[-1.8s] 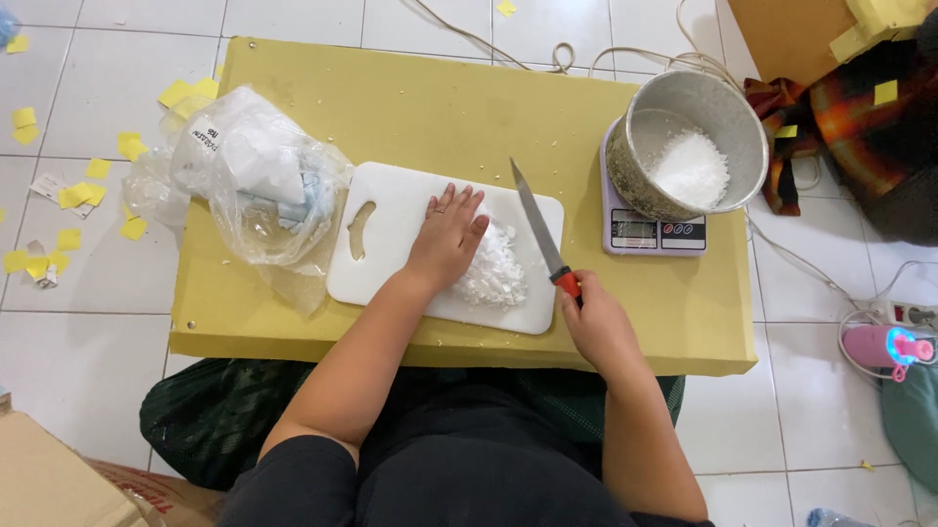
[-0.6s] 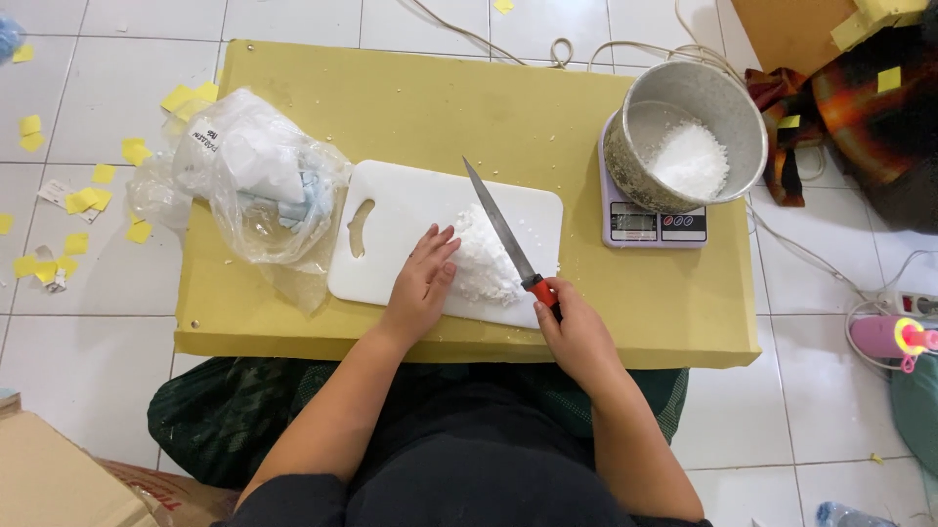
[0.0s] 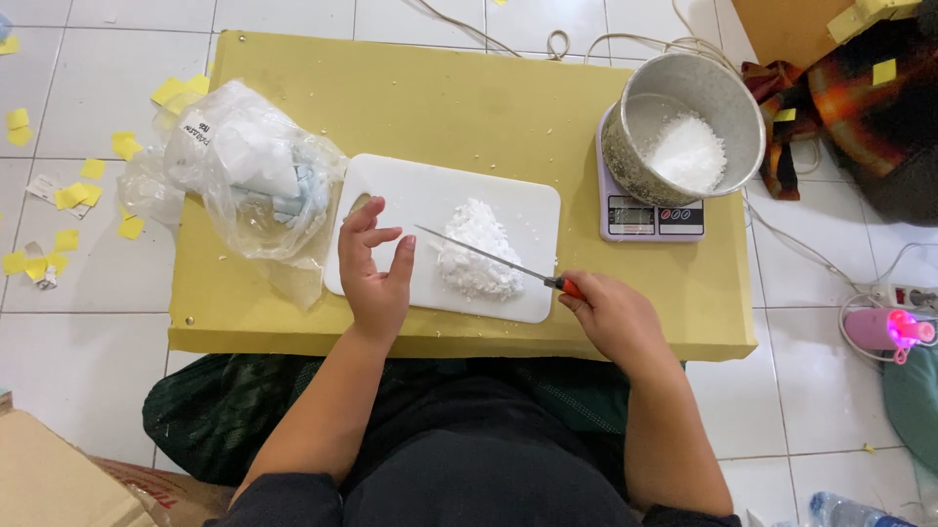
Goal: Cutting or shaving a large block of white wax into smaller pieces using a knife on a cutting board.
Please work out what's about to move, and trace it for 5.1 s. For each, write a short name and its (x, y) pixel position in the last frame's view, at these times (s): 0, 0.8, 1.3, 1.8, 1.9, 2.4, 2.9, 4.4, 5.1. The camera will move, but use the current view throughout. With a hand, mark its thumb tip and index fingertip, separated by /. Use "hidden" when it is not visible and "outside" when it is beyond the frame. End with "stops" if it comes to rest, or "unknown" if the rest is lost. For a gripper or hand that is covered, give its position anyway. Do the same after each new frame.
knife with red and black handle: (522, 271) (514, 291) (512, 285) (511, 285) (510, 281) (509, 285) (504, 272) (501, 262) (500, 255)
left hand: (412, 238)/(406, 235) (480, 248)/(470, 219) (469, 242)/(461, 215) (464, 242)/(458, 216) (463, 240)/(456, 215) (467, 247)/(460, 222) (463, 231)/(452, 205) (450, 233)/(438, 208) (451, 223)/(437, 198)
right hand: (561, 299)/(566, 281) (539, 278)/(564, 295) (534, 268)/(564, 283) (530, 274)/(562, 288) (530, 264)/(561, 279) (530, 272)/(557, 282) (526, 248)/(549, 267) (513, 237)/(541, 254) (517, 233)/(544, 248)

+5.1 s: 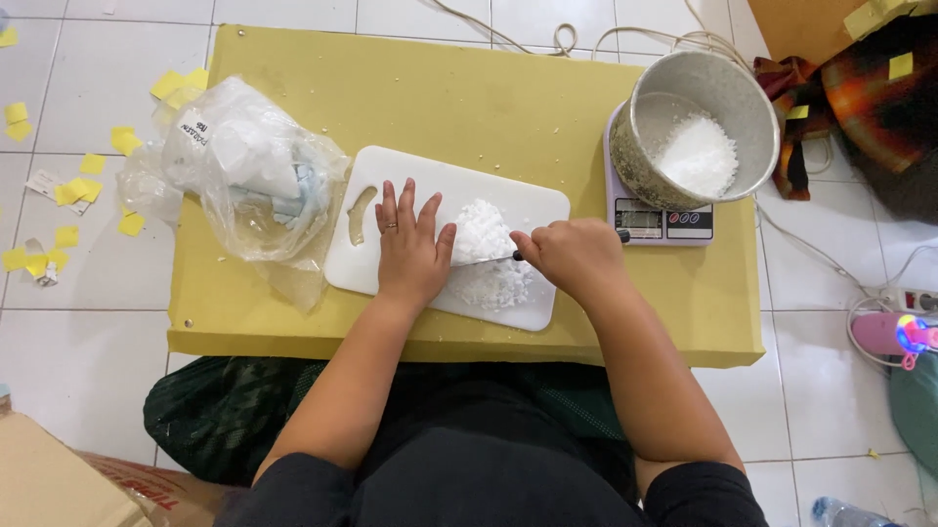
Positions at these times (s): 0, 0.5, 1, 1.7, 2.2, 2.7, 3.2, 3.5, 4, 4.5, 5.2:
knife with red and black handle: (503, 258) (500, 263) (498, 258) (496, 258) (488, 262) (490, 264) (490, 275) (498, 261) (505, 255) (501, 260) (500, 268)
left hand: (453, 225)/(439, 199) (452, 226)/(441, 202) (452, 218)/(439, 195) (450, 208)/(440, 183) (443, 211)/(440, 184) (450, 217)/(445, 190) (452, 223)/(447, 195) (458, 205)/(452, 171) (474, 201)/(468, 175) (467, 201)/(468, 176) (467, 205)/(468, 180)
right hand: (521, 236)/(549, 251) (516, 244)/(546, 259) (516, 235)/(540, 253) (511, 239)/(541, 260) (501, 244)/(537, 270) (507, 251)/(537, 272) (505, 265)/(532, 286) (511, 249)/(551, 280) (527, 242)/(555, 265) (515, 249)/(548, 280) (512, 258)/(543, 288)

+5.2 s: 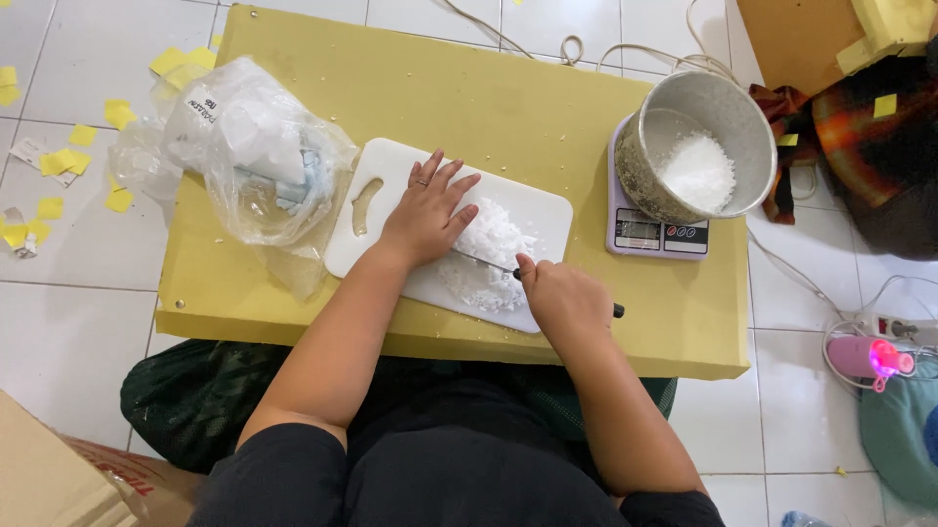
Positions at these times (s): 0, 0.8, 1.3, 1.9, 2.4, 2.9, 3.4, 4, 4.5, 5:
knife with red and black handle: (504, 269) (502, 269) (499, 277) (517, 243) (516, 249) (509, 262) (506, 268) (513, 234) stops
left hand: (476, 205)/(478, 180) (478, 206)/(474, 181) (471, 210)/(470, 184) (490, 185)/(487, 157) (494, 193)/(490, 168) (496, 198)/(492, 174) (490, 202)/(490, 178) (484, 172)/(484, 150) stops
right hand: (518, 261)/(545, 292) (521, 261)/(544, 287) (512, 271)/(537, 300) (534, 229)/(564, 271) (535, 238)/(556, 269) (526, 255)/(544, 287) (519, 262)/(539, 293) (530, 216)/(553, 257) stops

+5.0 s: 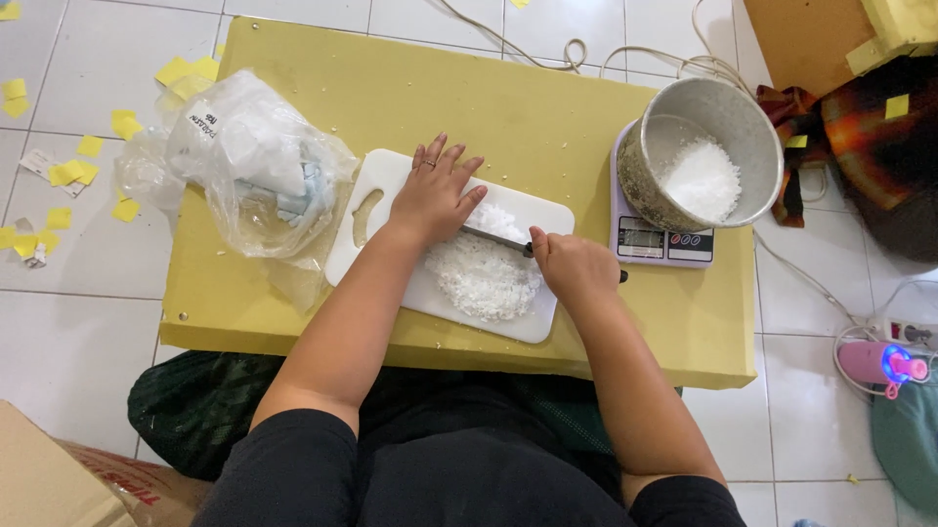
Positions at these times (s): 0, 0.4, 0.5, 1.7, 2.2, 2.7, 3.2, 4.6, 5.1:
knife with red and black handle: (511, 244) (509, 248) (508, 251) (511, 236) (512, 242) (514, 234) (515, 223) (514, 205) (508, 202)
left hand: (486, 187)/(480, 164) (480, 188)/(479, 166) (483, 192)/(478, 169) (485, 171)/(486, 154) (487, 182)/(485, 165) (488, 176)/(481, 158) (482, 173)/(474, 155) (465, 166)/(455, 151) (459, 162)/(447, 148)
right hand: (532, 232)/(555, 260) (526, 239)/(548, 270) (527, 243)/(550, 268) (529, 220)/(550, 256) (531, 232)/(550, 260) (534, 217)/(550, 246) (533, 205)/(550, 230) (532, 187)/(549, 208) (524, 184)/(541, 205)

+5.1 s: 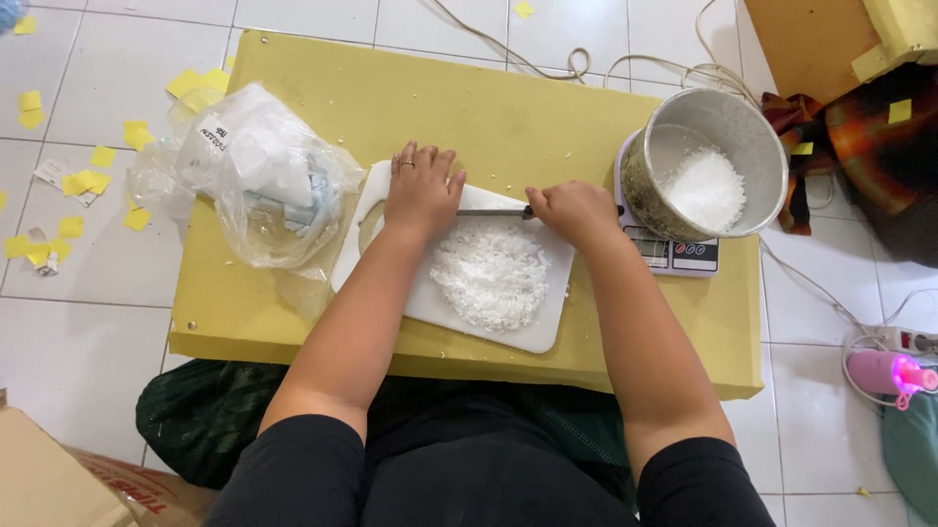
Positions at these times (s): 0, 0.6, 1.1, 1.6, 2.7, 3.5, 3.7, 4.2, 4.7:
knife with red and black handle: (511, 212) (508, 225) (505, 218) (556, 238) (576, 246) (573, 287) (545, 293) (541, 287) (558, 337)
left hand: (462, 172)/(451, 158) (463, 183)/(458, 165) (458, 171)/(450, 157) (462, 173)/(460, 162) (520, 197)/(515, 191) (472, 257)/(459, 228) (496, 265)/(481, 233) (410, 247)/(405, 207) (350, 246)/(343, 209)
right hand: (527, 194)/(544, 215) (524, 208)/(543, 231) (521, 202)/(536, 226) (592, 244)/(574, 283) (593, 279)/(582, 280) (591, 325)/(589, 295) (561, 333)/(560, 300) (568, 332)/(570, 298) (595, 349)/(584, 331)

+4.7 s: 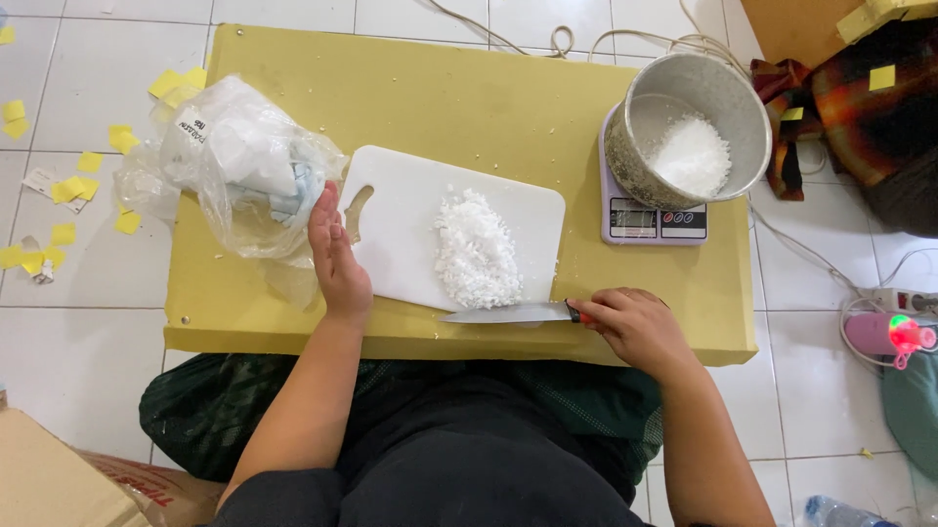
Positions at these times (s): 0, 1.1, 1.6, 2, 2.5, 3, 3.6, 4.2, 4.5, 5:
knife with red and black handle: (550, 312) (556, 260) (532, 285) (501, 273) (491, 281) (491, 289) (519, 285) (506, 288) (506, 290) (505, 300)
left hand: (334, 229)/(325, 192) (405, 248)/(408, 215) (468, 231)/(466, 202) (457, 231)/(464, 194) (453, 236)/(460, 193) (446, 234)/(441, 194) (393, 217)/(371, 196) (472, 244)/(456, 209) (466, 245)/(456, 213) (473, 249)/(464, 215)
right hand: (586, 322)/(575, 305) (583, 313)/(582, 285) (536, 334)/(543, 300) (509, 340)/(517, 297) (500, 348)/(507, 304) (509, 359)/(511, 312) (551, 306)/(560, 292) (525, 271)/(554, 287) (525, 274)/(557, 289) (527, 287)/(555, 303)

